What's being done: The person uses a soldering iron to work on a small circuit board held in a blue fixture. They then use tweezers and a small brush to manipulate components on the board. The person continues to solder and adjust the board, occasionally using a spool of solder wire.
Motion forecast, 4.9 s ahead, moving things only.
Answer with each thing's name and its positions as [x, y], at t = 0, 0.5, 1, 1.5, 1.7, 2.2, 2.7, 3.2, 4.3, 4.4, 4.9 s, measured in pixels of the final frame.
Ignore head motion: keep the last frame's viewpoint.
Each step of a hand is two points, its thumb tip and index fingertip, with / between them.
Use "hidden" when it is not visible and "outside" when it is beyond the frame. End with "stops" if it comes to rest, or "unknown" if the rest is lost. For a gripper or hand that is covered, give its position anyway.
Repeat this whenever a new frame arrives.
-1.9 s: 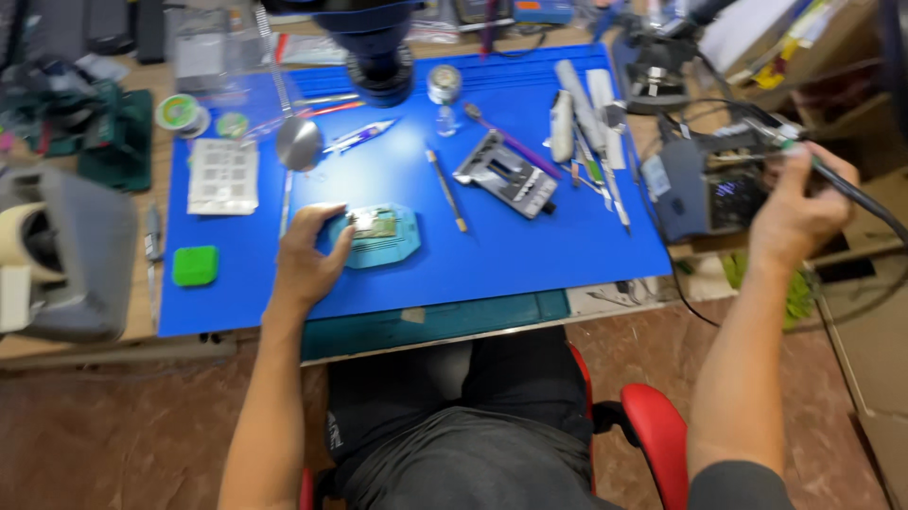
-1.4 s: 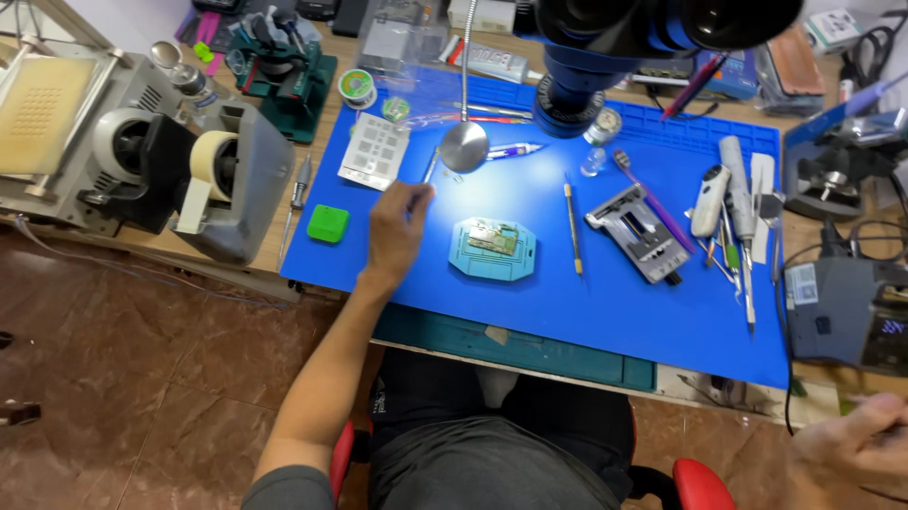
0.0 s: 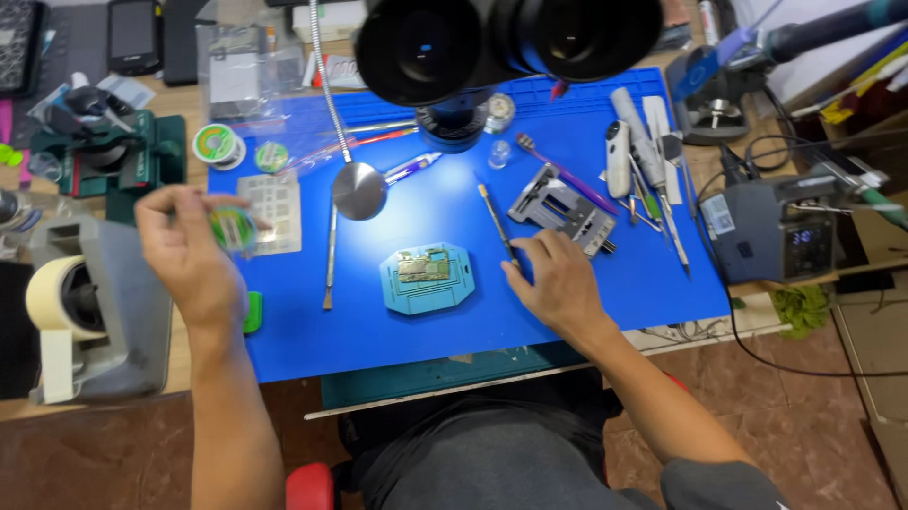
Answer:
small green desoldering wick spool: [231, 228] [398, 301] [425, 300] [412, 302] [416, 298] [431, 302] [425, 304] [390, 293] [429, 265] [437, 264] [457, 256]
grey metal circuit board clamp: [563, 211] [563, 211] [563, 211] [559, 203] [555, 198] [580, 142] [581, 156] stops
purple toothbrush: [567, 176] [567, 176] [559, 159] [569, 189] [566, 187] [586, 149] [616, 169] stops
black and gold craft knife: [498, 224] [498, 224] [498, 224] [498, 224] [498, 224] [498, 224] [498, 224] [498, 224] [533, 238] [533, 234] [525, 277]
left hand: [184, 191]/[196, 193] [400, 279]/[409, 270] [438, 283]/[450, 275] [423, 286]/[436, 276] [429, 281]/[441, 272] [443, 287]/[453, 282] [439, 292]/[443, 276] [406, 281]/[402, 262] [447, 246]/[452, 248] [453, 244]/[458, 246] [485, 235]/[484, 236]
right hand: [508, 261]/[516, 245] [510, 222]/[521, 212] [574, 184]/[583, 165] [553, 239]/[581, 192] [547, 233]/[584, 191] [554, 160]/[595, 143] [648, 175]/[672, 157] [557, 197]/[577, 163] [538, 252]/[521, 227] [546, 240]/[530, 224] [523, 258]/[508, 233]

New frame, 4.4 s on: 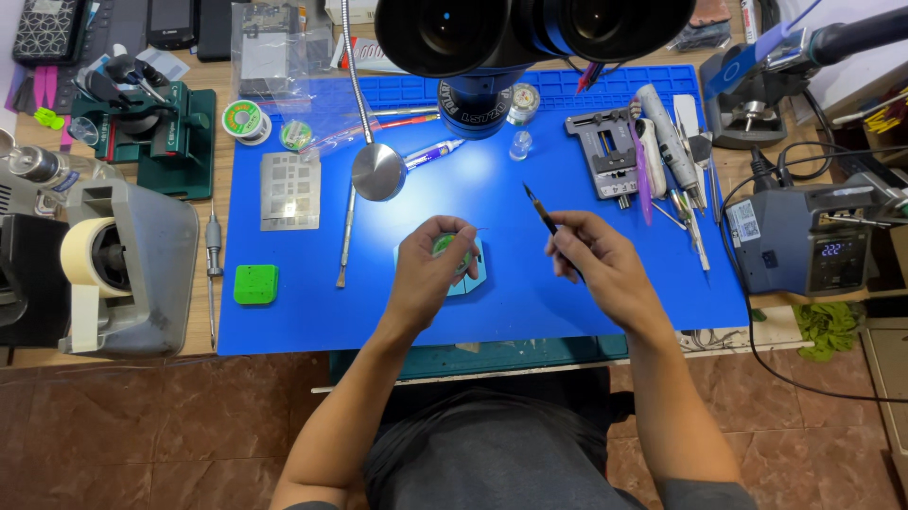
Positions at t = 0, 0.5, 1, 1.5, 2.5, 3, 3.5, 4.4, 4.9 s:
small green desoldering wick spool: [451, 251] [471, 244] [486, 248] [502, 242] [503, 275] [504, 292] [432, 296] [372, 284] [368, 272]
black and gold craft knife: [550, 228] [539, 271] [543, 282] hidden hidden [574, 200] [582, 203] stops
left hand: [469, 232]/[473, 235] [500, 225]/[500, 226] [513, 227]/[515, 228] [524, 219]/[528, 225] [562, 262]/[549, 282] [517, 260]/[535, 264] [436, 266]/[452, 265] [406, 281]/[395, 255] [397, 264]/[354, 239]
right hand: [563, 235]/[548, 217] [538, 250]/[524, 224] [534, 250]/[523, 223] [550, 241]/[536, 207] [562, 210]/[554, 182] [566, 175]/[570, 174] [518, 217]/[526, 253] [703, 185]/[705, 176] [644, 238]/[644, 236]

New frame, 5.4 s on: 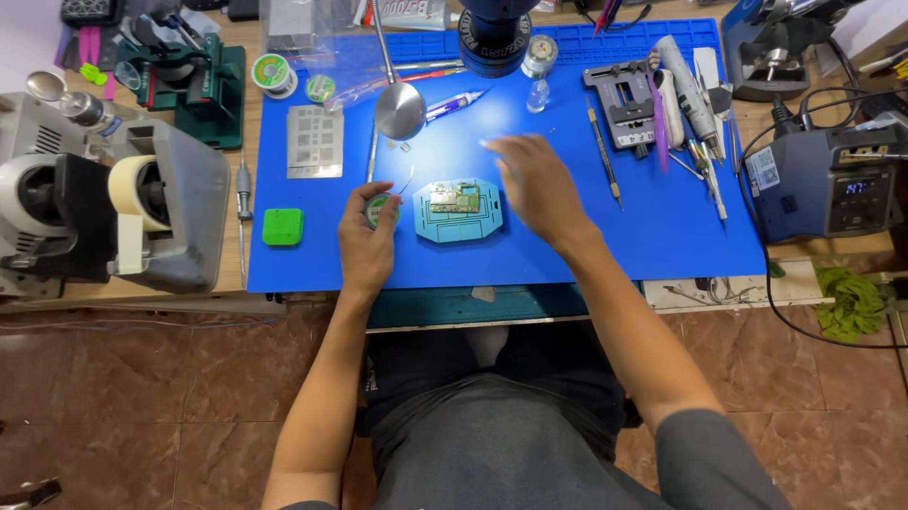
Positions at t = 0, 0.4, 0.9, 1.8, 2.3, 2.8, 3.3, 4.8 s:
small green desoldering wick spool: [379, 211] [380, 215] [389, 219] [400, 217] [400, 215] [400, 214] [400, 214] [433, 223]
flux syringe: [451, 105] [447, 119] [534, 149] [521, 167] [520, 165] [521, 165] [521, 166] [551, 151]
left hand: [394, 196]/[389, 184] [390, 200]/[393, 187] [405, 203]/[412, 198] [413, 201]/[420, 199] [412, 200]/[421, 198] [411, 200]/[420, 197] [412, 199]/[420, 196] [456, 204]/[458, 211]
right hand: [500, 162]/[488, 147] [449, 120]/[441, 124] [569, 104]/[536, 152] [536, 119]/[529, 170] [534, 120]/[528, 169] [533, 121]/[530, 169] [532, 124]/[530, 171] [596, 108]/[566, 156]

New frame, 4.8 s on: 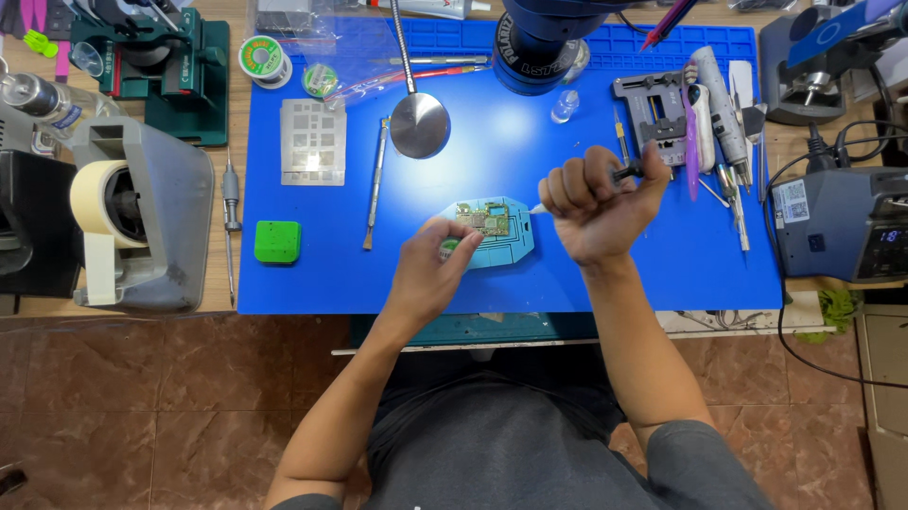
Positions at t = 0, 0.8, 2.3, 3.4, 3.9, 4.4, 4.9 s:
soldering iron with green grip: hidden hidden hidden outside outside [755, 220] [537, 223]
small green desoldering wick spool: [450, 249] [456, 243] [431, 245] [448, 249] [447, 250] [442, 250] [426, 256]
flux syringe: [590, 186] [563, 199] [573, 169] [558, 143] stops
left hand: [476, 231]/[476, 236] [473, 229]/[473, 242] [466, 234]/[461, 223] [473, 236]/[475, 231] [471, 236]/[473, 231] [464, 235]/[468, 230] [449, 236]/[453, 231]
right hand: [650, 148]/[608, 195] [591, 163]/[572, 209] [529, 172]/[540, 162] outside outside outside [505, 272]/[516, 206]

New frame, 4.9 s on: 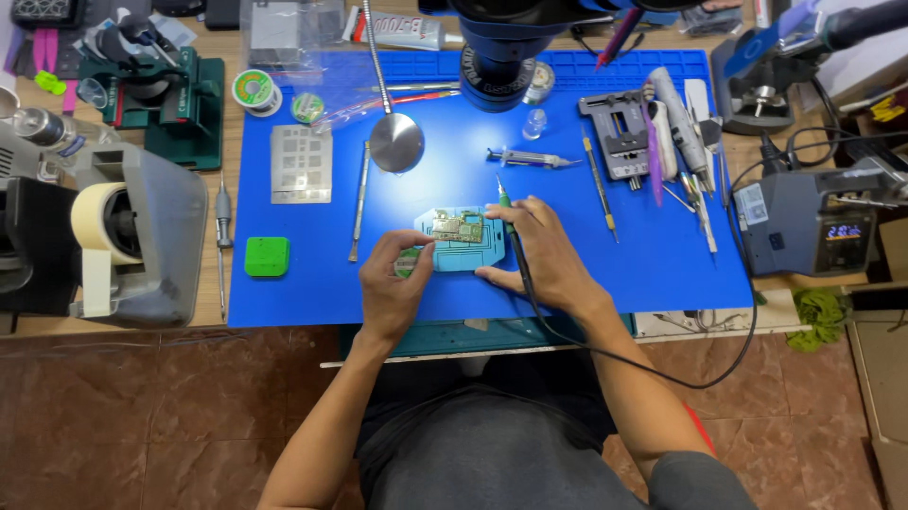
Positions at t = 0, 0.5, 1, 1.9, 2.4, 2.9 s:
soldering iron with green grip: [512, 229] [534, 242] [516, 271] [501, 275] stops
small green desoldering wick spool: [407, 262] [425, 259] [431, 264] stops
left hand: [429, 243]/[432, 238] [445, 239]/[447, 236] [450, 247]/[450, 245] [445, 256]/[445, 253] stops
right hand: [484, 277]/[492, 214] [520, 244]/[516, 208] [498, 270]/[500, 251] [486, 272]/[485, 260] stops

